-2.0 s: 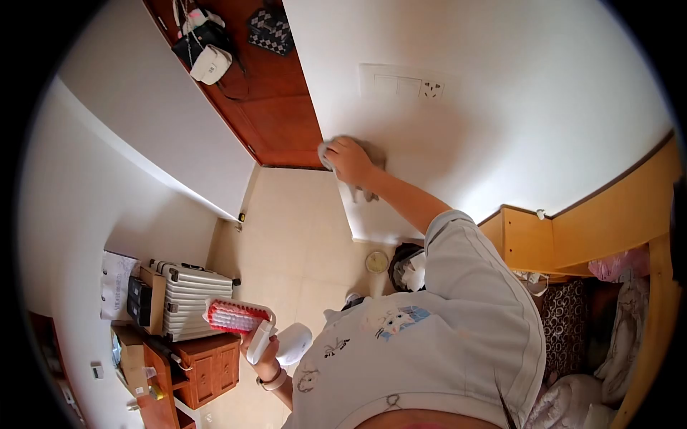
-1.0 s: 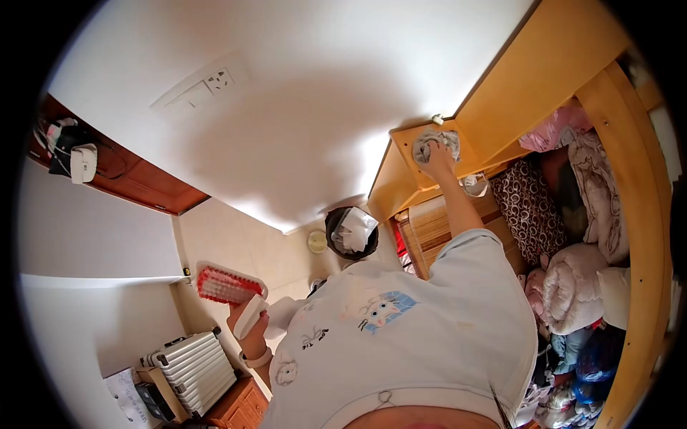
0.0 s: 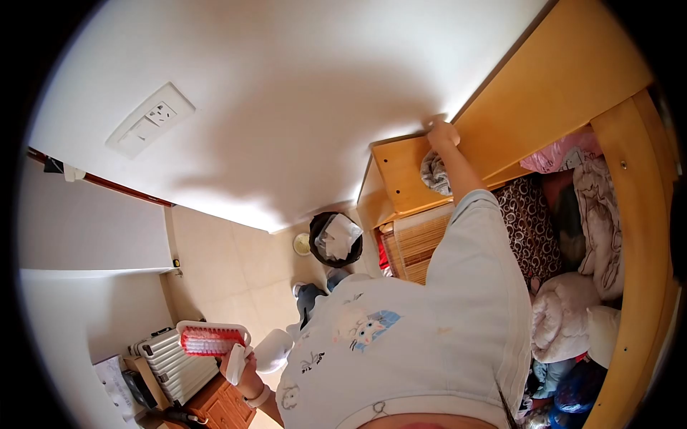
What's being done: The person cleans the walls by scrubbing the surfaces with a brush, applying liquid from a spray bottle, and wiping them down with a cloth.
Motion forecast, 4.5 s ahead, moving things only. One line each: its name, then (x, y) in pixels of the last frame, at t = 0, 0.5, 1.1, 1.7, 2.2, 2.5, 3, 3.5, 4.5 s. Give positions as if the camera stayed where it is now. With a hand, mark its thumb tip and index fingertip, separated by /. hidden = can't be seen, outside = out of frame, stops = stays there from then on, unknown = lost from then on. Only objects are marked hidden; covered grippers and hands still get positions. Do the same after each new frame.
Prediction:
red and white scrub brush: (213, 339) (225, 317) (264, 280) (221, 328) (208, 347) (207, 347) (213, 352) (219, 356) (352, 338)
white spray bottle: (262, 354) (268, 342) (276, 325) (199, 357) (197, 369) (195, 370) (197, 373) (209, 382) (324, 377)
left hand: (249, 359)/(234, 343) (262, 341)/(254, 329) (285, 324)/(282, 304) (197, 345)/(196, 338) (191, 356)/(193, 353) (190, 358)/(191, 354) (192, 362)/(193, 356) (203, 369)/(203, 360) (322, 369)/(326, 360)
right hand: (432, 127)/(437, 128) (393, 139)/(402, 138) (275, 273)/(256, 268) (224, 318)/(212, 321) (207, 337)/(197, 337) (209, 342)/(201, 337) unknown

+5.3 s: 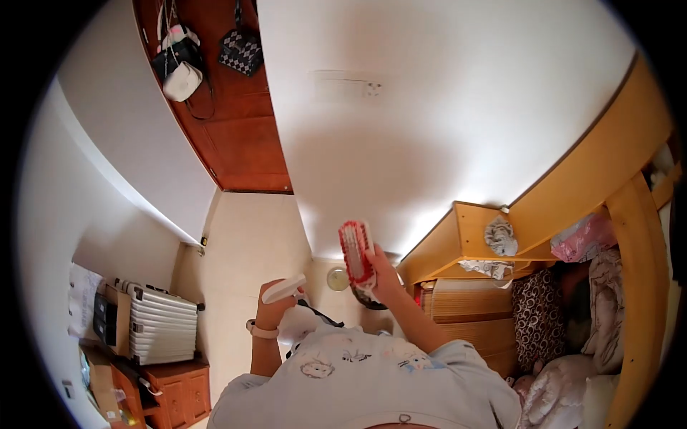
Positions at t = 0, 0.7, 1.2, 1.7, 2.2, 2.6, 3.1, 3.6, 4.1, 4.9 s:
red and white scrub brush: (357, 254) (310, 137) (302, 116) (300, 116) (300, 127) (302, 133) (307, 115) (301, 122) (302, 115) (309, 126)
white spray bottle: (292, 313) (196, 241) (195, 232) (194, 233) (191, 240) (193, 233) (192, 235) (193, 233) (189, 240) (184, 252)
left hand: (294, 303)/(301, 292) (196, 232)/(199, 223) (192, 223)/(197, 216) (192, 225)/(198, 217) (190, 230)/(195, 223) (191, 224)/(196, 217) (189, 226)/(194, 218) (190, 226)/(194, 219) (185, 232)/(188, 224) (179, 243)/(183, 235)
right hand: (367, 251)/(360, 243) (298, 154)/(310, 128) (295, 135)/(301, 108) (294, 135)/(299, 106) (294, 144)/(299, 116) (299, 150)/(299, 122) (301, 134)/(304, 105) (295, 141)/(298, 112) (298, 138)/(302, 106) (308, 148)/(306, 115)

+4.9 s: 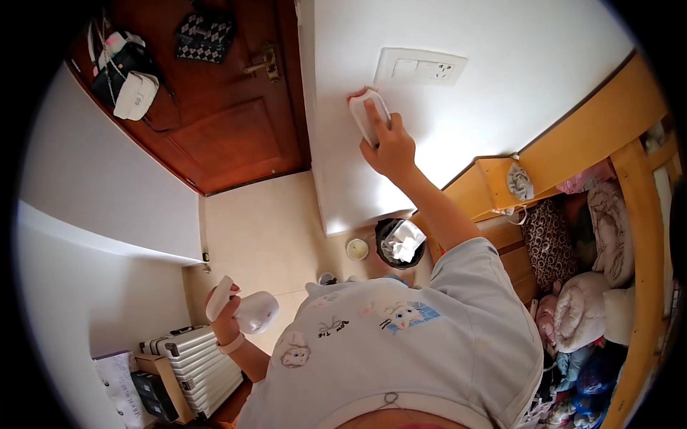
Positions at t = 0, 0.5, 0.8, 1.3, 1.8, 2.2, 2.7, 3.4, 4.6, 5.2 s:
red and white scrub brush: (370, 115) (366, 91) (358, 108) (356, 101) (349, 134) (360, 123) (355, 107) (317, 128) (340, 103) (345, 106)
white spray bottle: (246, 309) (261, 299) (262, 303) (249, 291) (257, 307) (265, 320) (285, 331) (195, 278) (254, 158) (262, 137)
left hand: (235, 301)/(233, 289) (252, 293)/(250, 281) (254, 292)/(252, 280) (246, 279)/(245, 268) (251, 300)/(247, 288) (256, 312)/(252, 301) (268, 329)/(263, 318) (181, 275)/(179, 260) (253, 148)/(264, 141) (263, 127)/(273, 125)
right hand: (369, 140)/(369, 103) (359, 124)/(368, 80) (353, 142)/(361, 97) (346, 129)/(360, 87) (347, 152)/(354, 115) (355, 142)/(359, 108) (351, 129)/(358, 90) (308, 141)/(336, 116) (329, 110)/(370, 99) (336, 108)/(378, 105)

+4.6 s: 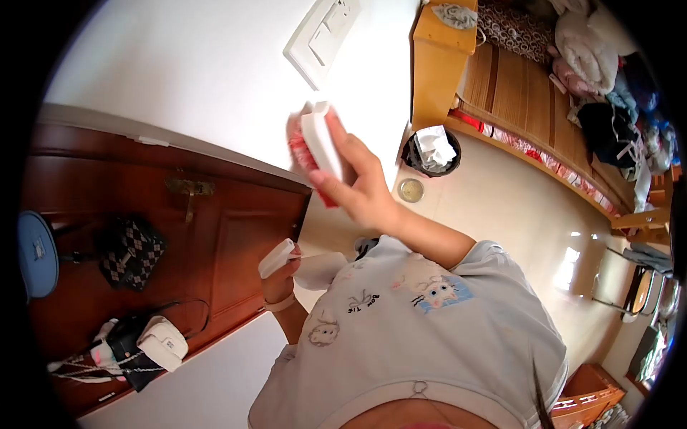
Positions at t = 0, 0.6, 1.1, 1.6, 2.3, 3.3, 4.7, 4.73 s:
red and white scrub brush: (317, 150) (321, 145) (324, 150) (346, 114) (331, 127) (324, 123) (332, 135) (337, 122)
white spray bottle: (306, 268) (287, 249) (291, 247) (296, 253) (307, 256) (301, 274) (291, 284) (292, 284)
left hand: (294, 264)/(292, 248) (276, 243)/(278, 229) (281, 240)/(284, 228) (285, 247)/(288, 234) (297, 253)/(297, 237) (294, 271)/(291, 259) (282, 286)/(277, 270) (283, 287)/(278, 271)
right hand: (319, 168)/(331, 109) (320, 158)/(340, 104) (321, 177)/(336, 117) (341, 122)/(358, 88) (327, 151)/(344, 103) (319, 146)/(336, 90) (330, 158)/(339, 109) (331, 151)/(343, 103)

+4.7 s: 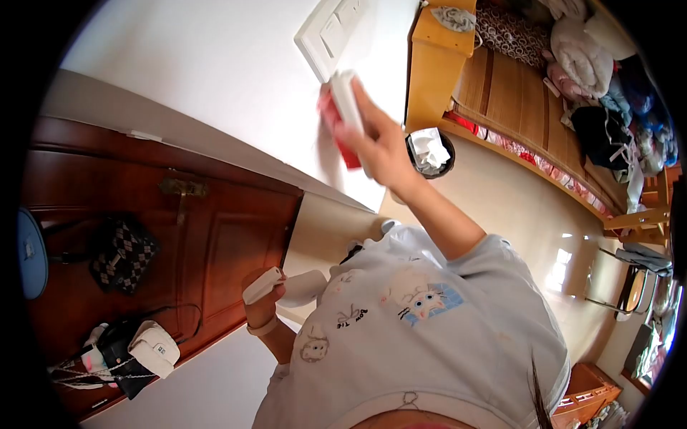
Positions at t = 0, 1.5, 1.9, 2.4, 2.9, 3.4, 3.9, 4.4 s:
red and white scrub brush: (342, 118) (352, 141) (347, 122) (343, 120) (326, 111) (316, 109) (334, 131) (315, 112)
white spray bottle: (290, 287) (290, 286) (292, 282) (288, 279) (291, 280) (291, 280) (295, 275) (314, 286)
left hand: (280, 291)/(275, 274) (280, 287)/(274, 272) (281, 287)/(277, 273) (279, 281)/(275, 264) (283, 282)/(278, 267) (286, 284)/(281, 268) (290, 275)/(282, 258) (308, 285)/(303, 270)
right hand: (336, 148)/(349, 98) (348, 146)/(352, 110) (336, 144)/(358, 99) (333, 142)/(350, 88) (316, 142)/(339, 75) (322, 152)/(336, 87) (333, 157)/(342, 96) (318, 145)/(321, 69)

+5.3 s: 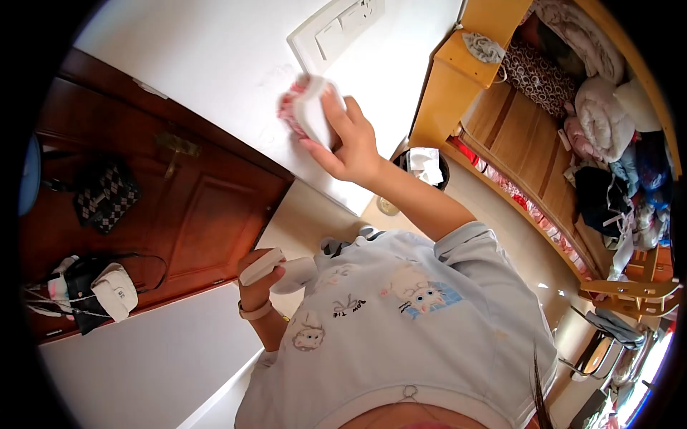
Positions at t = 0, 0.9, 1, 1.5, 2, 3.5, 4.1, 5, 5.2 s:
gray cleaning cloth: (483, 47) (483, 47) (483, 47) (483, 47) (483, 47) (388, 65) (313, 125) (207, 110) (308, 168)
red and white scrub brush: (309, 112) (365, 159) (359, 183) (359, 302) (331, 307) (284, 296) (261, 330) (266, 347) (274, 352)
white spray bottle: (284, 273) (314, 298) (328, 311) (383, 346) (380, 327) (348, 300) (316, 335) (318, 345) (324, 349)
left hand: (281, 271)/(277, 256) (316, 299)/(305, 263) (330, 316)/(320, 272) (388, 352)/(380, 318) (374, 327)/(353, 309) (330, 298)/(309, 286) (299, 337)/(281, 325) (299, 349)/(282, 339) (303, 353)/(286, 344)
right hand: (306, 144)/(321, 90) (389, 138)/(344, 141) (377, 162)/(332, 167) (366, 287)/(347, 292) (418, 205)/(411, 199) (396, 59)/(395, 41) (324, 129)/(325, 64) (210, 137)/(185, 83) (307, 194)/(291, 184)

